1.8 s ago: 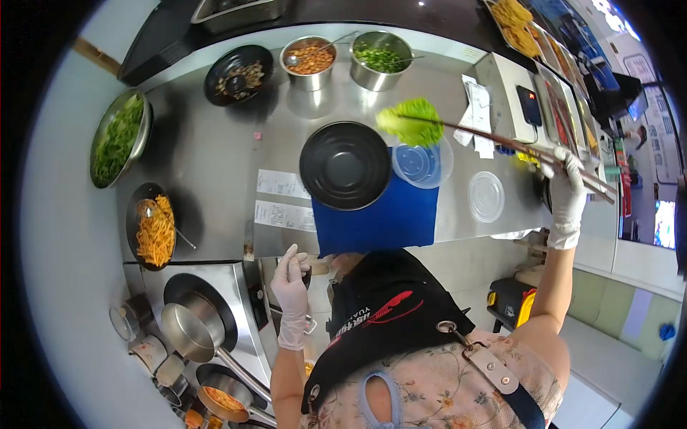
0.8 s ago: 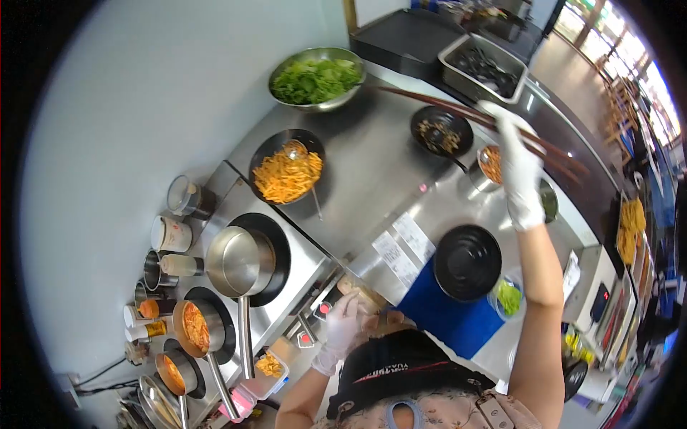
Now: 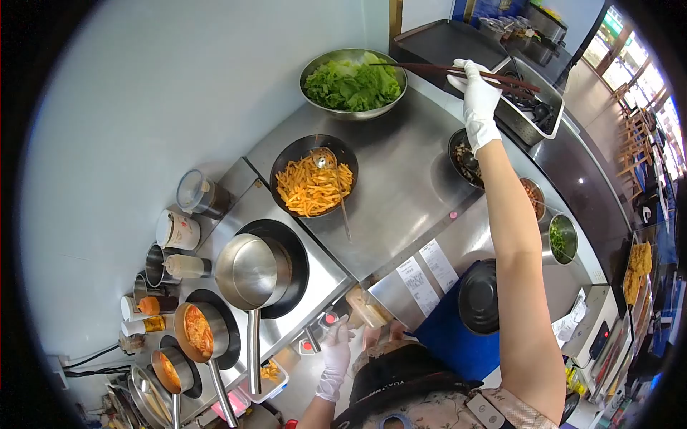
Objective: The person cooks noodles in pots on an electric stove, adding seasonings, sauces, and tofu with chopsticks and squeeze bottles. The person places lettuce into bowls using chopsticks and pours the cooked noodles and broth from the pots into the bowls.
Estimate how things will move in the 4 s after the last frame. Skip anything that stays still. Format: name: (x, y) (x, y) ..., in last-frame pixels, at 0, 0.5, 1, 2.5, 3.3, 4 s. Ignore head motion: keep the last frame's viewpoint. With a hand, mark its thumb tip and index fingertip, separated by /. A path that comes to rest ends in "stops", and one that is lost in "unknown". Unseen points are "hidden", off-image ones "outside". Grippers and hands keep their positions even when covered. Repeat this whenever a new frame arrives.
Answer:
long brown wooden chopsticks: (456, 71) (571, 184) (527, 378) (393, 51) (433, 45) (617, 282)
long lettuce leaf: (370, 69) (462, 125) (490, 295) hidden (485, 298) (485, 298)
pale-stemmed lettuce leaf: hidden hidden hidden hidden (366, 50) (555, 200)
left hand: (344, 327)/(347, 319) (368, 321)/(372, 311) (463, 300)/(448, 280) (345, 333)/(342, 323) (352, 316)/(350, 307) (393, 314)/(397, 304)
right hand: (467, 61)/(460, 62) (613, 212)/(604, 200) (524, 390)/(526, 383) (389, 42)/(389, 42) (436, 36)/(428, 36) (632, 306)/(631, 288)

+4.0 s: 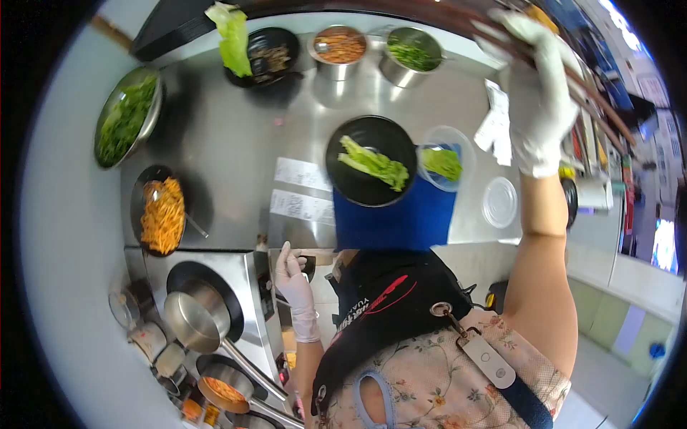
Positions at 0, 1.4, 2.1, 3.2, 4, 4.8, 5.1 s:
long brown wooden chopsticks: (472, 27) (549, 207) (513, 210) outside (228, 427) outside (387, 369)
steel saucepan with long handle: (225, 388) (225, 388) (225, 388) (225, 388) (223, 390) (220, 386) (259, 320)
pale-stemmed lettuce leaf: (231, 39) (440, 155) hidden hidden hidden (443, 152) (443, 152)
left hand: (291, 257)/(288, 244) (376, 277)/(373, 267) (349, 377)/(344, 373) (277, 424)/(280, 413) (288, 420)/(286, 413) outside (342, 424)/(335, 413)
right hand: (538, 45)/(510, 22) (561, 209)/(555, 204) (529, 208)/(511, 191) outside (228, 428)/(227, 426) outside (412, 365)/(395, 360)

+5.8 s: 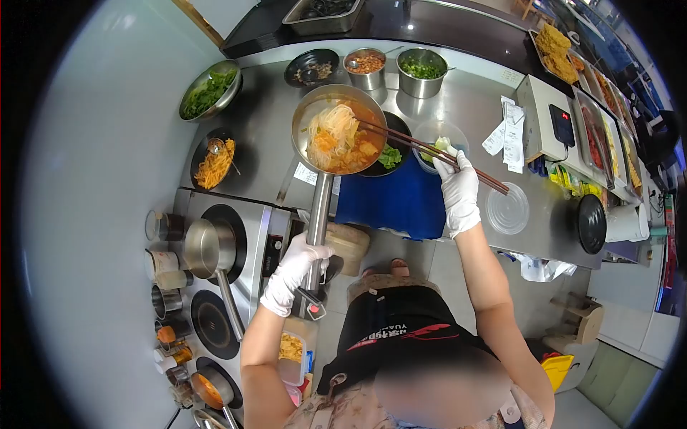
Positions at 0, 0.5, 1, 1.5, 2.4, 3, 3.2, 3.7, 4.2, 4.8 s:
long brown wooden chopsticks: (432, 152) (457, 158) (472, 181) (450, 171) (414, 141) (399, 157) (411, 163) (428, 154) (440, 164) (437, 158)
steel saucepan with long handle: (339, 130) (340, 110) (342, 106) (344, 107) (346, 109) (340, 106) stops
left hand: (332, 251)/(329, 241) (311, 217)/(308, 209) (303, 206)/(299, 196) (299, 207)/(298, 195) (301, 204)/(298, 193) (304, 205)/(300, 197) (303, 206)/(300, 196) (302, 205)/(299, 193) (297, 205)/(294, 193) (297, 204)/(293, 191)
right hand: (460, 152)/(449, 148) (489, 168)/(480, 164) (501, 187)/(492, 183) (452, 164)/(447, 162) (409, 141)/(404, 134) (393, 160)/(390, 148) (401, 166)/(397, 154) (425, 156)/(420, 145) (430, 164)/(426, 151) (433, 159)/(428, 149)

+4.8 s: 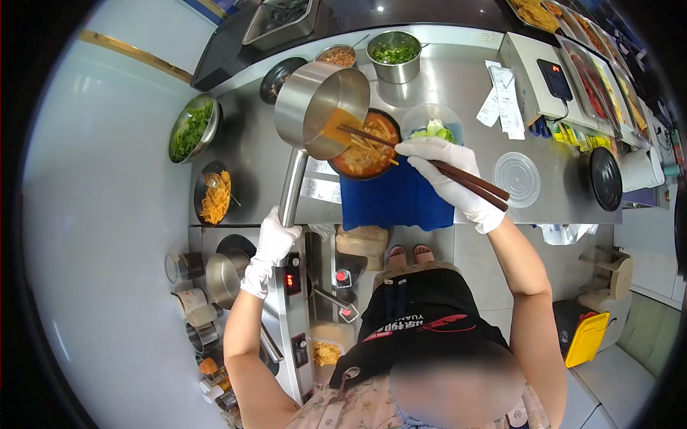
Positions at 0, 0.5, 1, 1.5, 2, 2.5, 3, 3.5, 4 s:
long brown wooden chopsticks: (421, 159) (448, 184) (461, 195) (465, 201) (448, 162) (269, 295) (227, 408) (248, 424) (233, 413)
steel saucepan with long handle: (322, 109) (318, 103) (316, 96) (313, 119) (250, 216) (232, 364) (237, 353) stops
left hand: (297, 228)/(291, 214) (299, 224)/(294, 212) (302, 228)/(305, 220) (311, 240)/(316, 235) (304, 357)/(309, 343) (283, 405)/(285, 397) (273, 397)/(280, 390) outside (296, 426)/(297, 422)
right hand: (417, 161)/(408, 151) (447, 190)/(439, 181) (460, 203)/(453, 193) (463, 207)/(456, 198) (499, 164)/(487, 151) (280, 296)/(275, 281) (224, 406)/(221, 404) (248, 427)/(249, 426) (233, 415)/(236, 415)

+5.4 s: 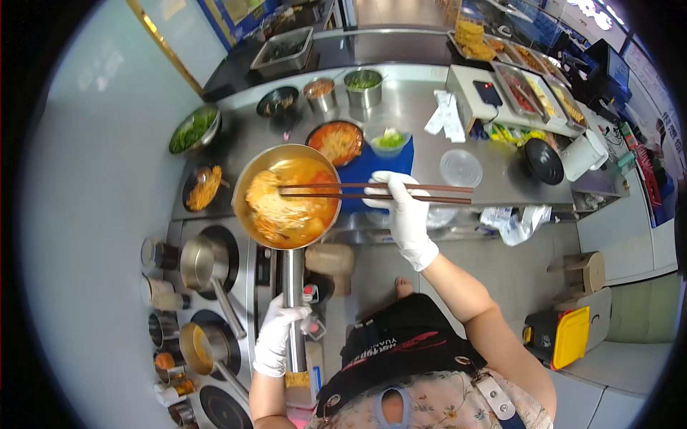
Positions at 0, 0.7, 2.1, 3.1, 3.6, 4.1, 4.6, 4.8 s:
long brown wooden chopsticks: (376, 192) (431, 137) (429, 122) (436, 105) (439, 97) (443, 99) (442, 95) (447, 101)
steel saucepan with long handle: (287, 196) (358, 126) (342, 107) (348, 107) (348, 108) (349, 105) (354, 107) (355, 107)
left hand: (306, 312)/(307, 299) (353, 193)/(351, 189) (330, 155)/(325, 153) (339, 154)/(335, 153) stops
right hand: (393, 176)/(378, 177) (461, 138)/(450, 138) (424, 121)/(422, 119) (419, 102)/(416, 93) (433, 95)/(427, 92) (437, 97)/(432, 94) stops

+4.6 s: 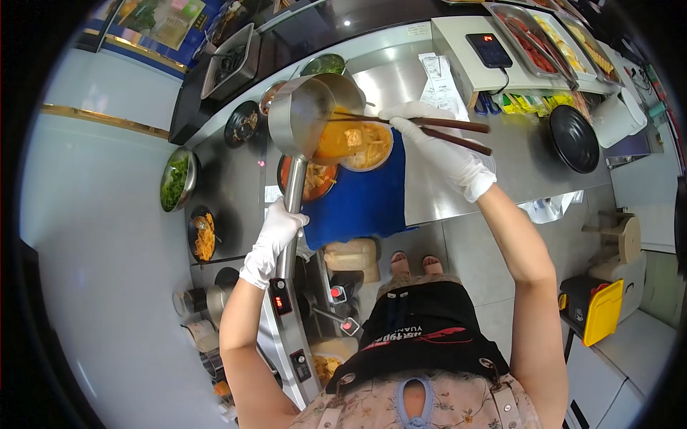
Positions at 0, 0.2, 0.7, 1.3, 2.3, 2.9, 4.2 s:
long brown wooden chopsticks: (408, 123) (418, 134) (420, 131) (438, 140) (492, 191) (215, 358) outside
steel saucepan with long handle: (317, 118) (318, 118) (320, 118) (325, 118) (339, 117) (227, 396) outside
left hand: (306, 218)/(297, 209) (306, 217)/(296, 208) (303, 219)/(295, 210) (301, 221)/(291, 210) (309, 237)/(294, 220) outside outside
right hand: (399, 125)/(391, 120) (400, 134)/(392, 130) (403, 130)/(397, 128) (415, 137)/(408, 134) (486, 183)/(476, 175) (225, 377)/(215, 364) (245, 346)/(241, 340)

